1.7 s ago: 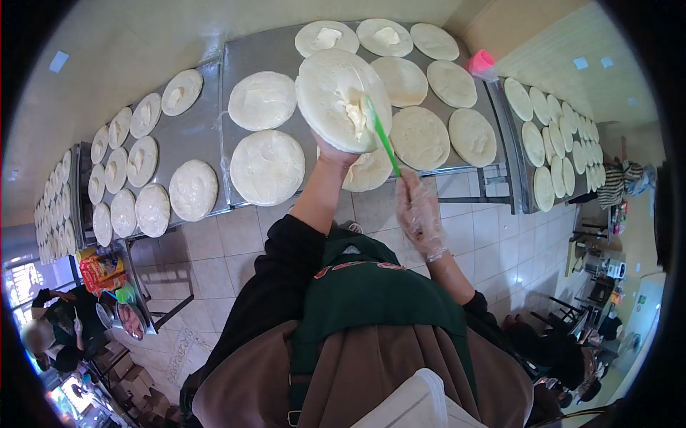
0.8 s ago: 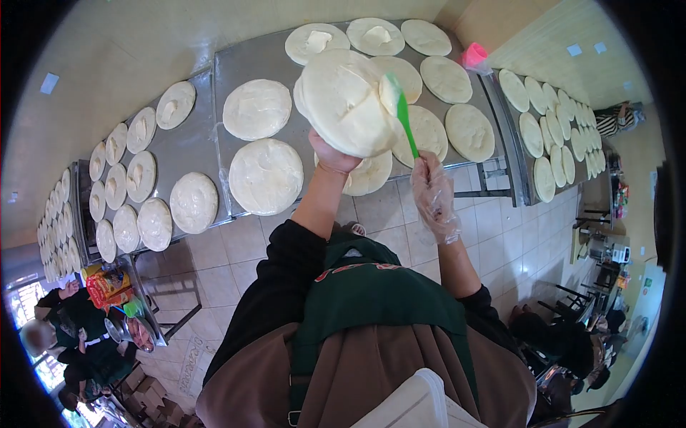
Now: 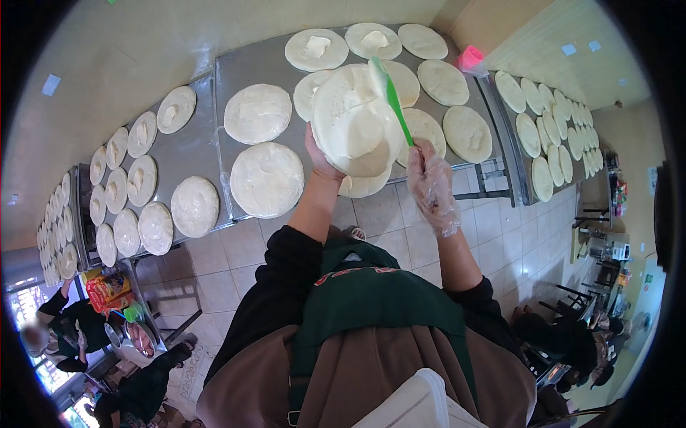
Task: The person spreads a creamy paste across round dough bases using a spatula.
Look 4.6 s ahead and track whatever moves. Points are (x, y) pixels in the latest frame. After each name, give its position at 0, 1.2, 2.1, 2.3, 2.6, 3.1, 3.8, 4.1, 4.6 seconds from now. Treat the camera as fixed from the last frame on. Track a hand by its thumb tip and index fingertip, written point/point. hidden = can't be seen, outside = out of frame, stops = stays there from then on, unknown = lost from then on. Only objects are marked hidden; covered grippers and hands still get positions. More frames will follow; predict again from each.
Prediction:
green spatula: (399, 112) (425, 163) (419, 157) (414, 154) (413, 141) (364, 145) (386, 145) (392, 163) (421, 157)
round dough base with paste: (356, 120) (314, 127) (285, 130) (297, 120) (320, 117) (334, 112) (333, 104) (328, 101) (317, 109)
left hand: (310, 116)/(340, 95) (266, 135)/(288, 112) (242, 145)/(265, 117) (256, 132)/(282, 107) (277, 118)/(301, 100) (290, 105)/(317, 88) (293, 100)/(322, 81) (295, 100)/(324, 81) (275, 115)/(308, 88)
right hand: (413, 151)/(411, 143) (433, 190)/(424, 186) (424, 174)/(425, 177) (422, 177)/(423, 174) (425, 175)/(422, 167) (403, 178)/(400, 165) (412, 175)/(409, 167) (412, 192)/(407, 186) (430, 178)/(433, 177)

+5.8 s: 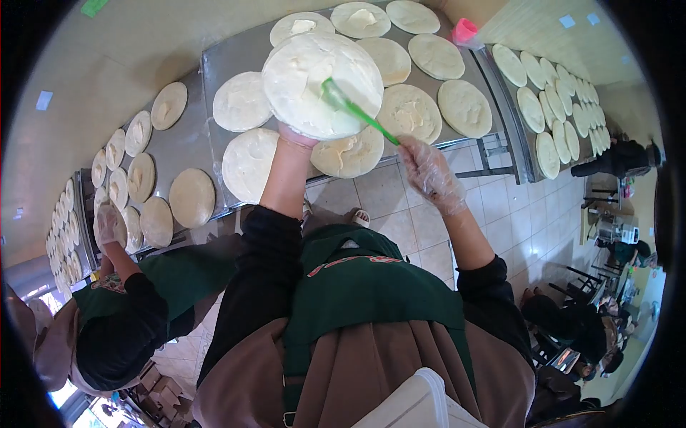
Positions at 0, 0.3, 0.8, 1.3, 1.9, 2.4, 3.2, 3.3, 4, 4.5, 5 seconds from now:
green spatula: (363, 114) (350, 144) (346, 143) (406, 107) (345, 145) (390, 114) (396, 105) (403, 101) (326, 133) (377, 111) (350, 121)
round dough base with paste: (323, 86) (310, 85) (301, 80) (312, 83) (319, 84) (322, 89) (328, 104) (334, 107) (353, 124) (354, 112) (352, 117)
left hand: (274, 84)/(306, 62) (268, 84)/(299, 60) (271, 81)/(297, 59) (269, 86)/(298, 62) (279, 91)/(305, 68) (273, 95)/(298, 70) (284, 107)/(305, 84) (290, 109)/(313, 87) (314, 101)/(350, 96) (311, 90)/(347, 77) (314, 92)/(346, 85)
right hand: (401, 149)/(400, 140) (392, 174)/(389, 163) (382, 183)/(381, 172) (423, 144)/(421, 138) (379, 184)/(376, 173) (410, 157)/(411, 152) (411, 150)/(407, 144) (416, 141)/(412, 138) (378, 159)/(376, 151) (397, 152)/(396, 146) (384, 159)/(383, 149)

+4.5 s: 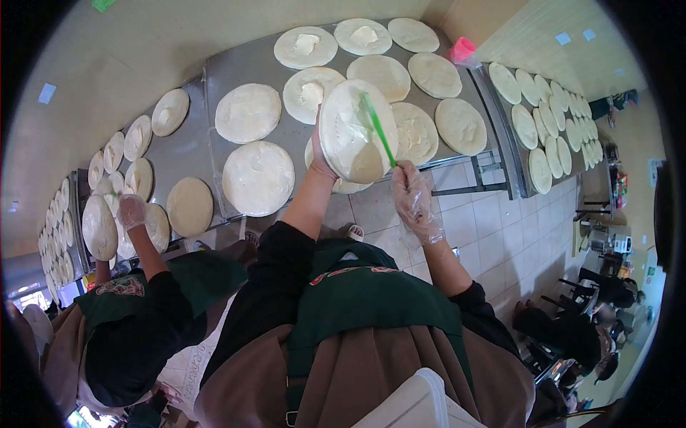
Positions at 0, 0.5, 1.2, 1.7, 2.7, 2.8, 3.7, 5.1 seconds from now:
green spatula: (379, 131) (355, 140) (406, 126) (345, 167) (354, 180) (357, 174) (383, 166) (417, 140)
round dough base with paste: (358, 131) (355, 135) (355, 133) (361, 129) (349, 122) (348, 119) (314, 95) (323, 109)
left hand: (317, 107)/(352, 96) (320, 109)/(350, 104) (315, 108)/(345, 97) (323, 104)/(355, 93) (312, 105)/(343, 93) (312, 105)/(339, 94) (272, 92)/(304, 70) (269, 108)/(304, 86)
right hand: (398, 171)/(397, 164) (386, 177)/(384, 168) (422, 164)/(421, 159) (382, 200)/(379, 190) (395, 205)/(390, 198) (398, 203)/(394, 197) (407, 194)/(402, 193) (434, 177)/(432, 172)

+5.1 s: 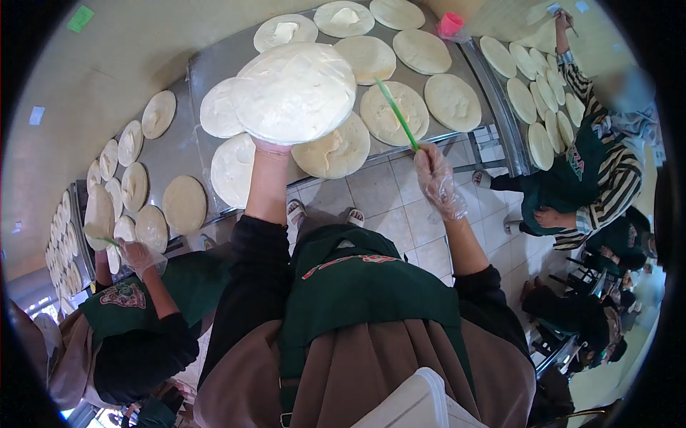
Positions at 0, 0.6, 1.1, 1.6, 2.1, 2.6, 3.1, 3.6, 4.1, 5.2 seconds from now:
green spatula: (399, 116) (342, 152) (357, 131) (383, 112) (349, 105) (366, 105) (295, 130) (345, 88) (346, 97) (345, 86)
round dough base with paste: (295, 93) (288, 90) (274, 81) (272, 104) (304, 134) (304, 144) (309, 147) (241, 106) (213, 56) (222, 57)
left hand: (241, 99)/(273, 72) (244, 98)/(272, 69) (253, 81)/(277, 59) (254, 105)/(275, 84) (282, 127)/(295, 112) (277, 133)/(294, 119) (293, 133)/(302, 120) (210, 101)/(227, 86) (183, 62)/(193, 46) (266, 39)/(271, 44)
right hand: (421, 153)/(418, 148) (381, 181)/(376, 173) (391, 166)/(389, 167) (404, 153)/(396, 158) (377, 138)/(372, 142) (391, 139)/(386, 143) (337, 152)/(338, 153) (354, 106)/(341, 116) (351, 113)/(339, 124) (349, 100)/(335, 112)

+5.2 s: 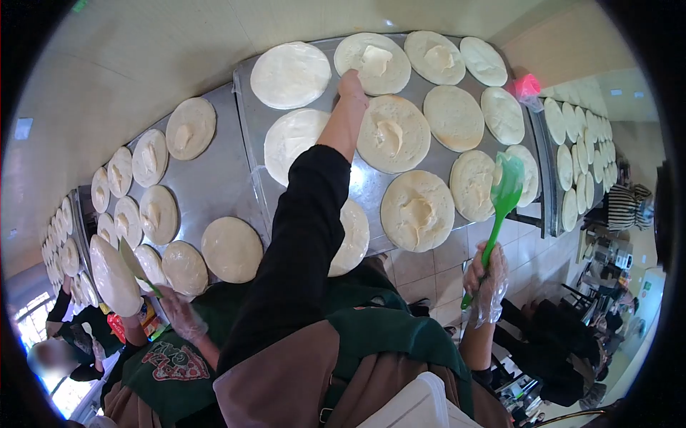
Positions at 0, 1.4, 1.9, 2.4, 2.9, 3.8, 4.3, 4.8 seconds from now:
green spatula: (497, 223) (518, 216) (503, 255) (513, 225) (529, 235) (535, 233) (538, 250) (519, 267)
round dough base with paste: (372, 63) (477, 198) (463, 193) (464, 179) (472, 174) (493, 194) (495, 192) (503, 198)
left hand: (358, 68)/(357, 71) (459, 203)/(489, 187) (444, 201)/(472, 179) (447, 191)/(479, 172) (457, 195)/(486, 173) (481, 214)/(504, 188) (481, 216)/(504, 190) (503, 222)/(512, 194)
right hand: (501, 244)/(482, 247) (532, 242)/(531, 235) (516, 275)/(512, 271) (528, 250)/(528, 245) (535, 264)/(533, 259) (542, 262)/(540, 257) (539, 281)/(538, 274) (530, 290)/(530, 283)

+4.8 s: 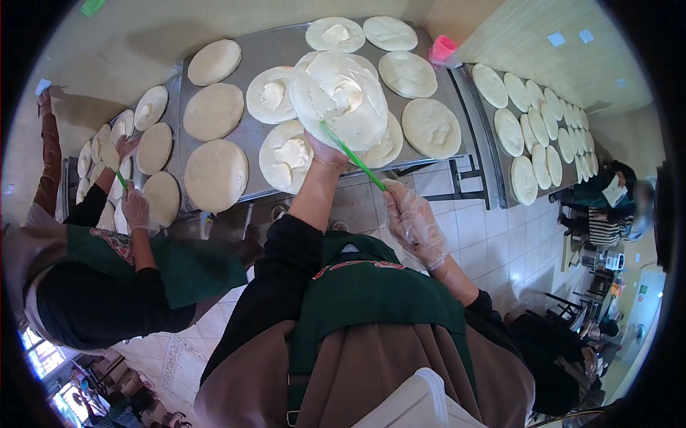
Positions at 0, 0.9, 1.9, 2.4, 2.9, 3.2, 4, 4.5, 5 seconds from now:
green spatula: (353, 156) (368, 122) (404, 138) (395, 142) (386, 143) (394, 137) (343, 131) (349, 133) (389, 118)
round dough base with paste: (339, 102) (348, 96) (286, 98) (263, 112) (276, 107) (292, 103) (351, 127) (356, 132) (347, 130)
left hand: (309, 104)/(331, 86) (309, 92)/(336, 76) (237, 108)/(264, 83) (214, 122)/(235, 94) (235, 112)/(258, 89) (253, 103)/(277, 82) (306, 106)/(336, 96) (313, 106)/(345, 98) (303, 107)/(333, 95)
right hand: (391, 196)/(388, 186) (396, 163)/(395, 155) (411, 171)/(406, 169) (410, 162)/(411, 158) (403, 162)/(402, 160) (408, 165)/(408, 162) (389, 159)/(386, 152) (394, 163)/(392, 154) (412, 159)/(412, 151)

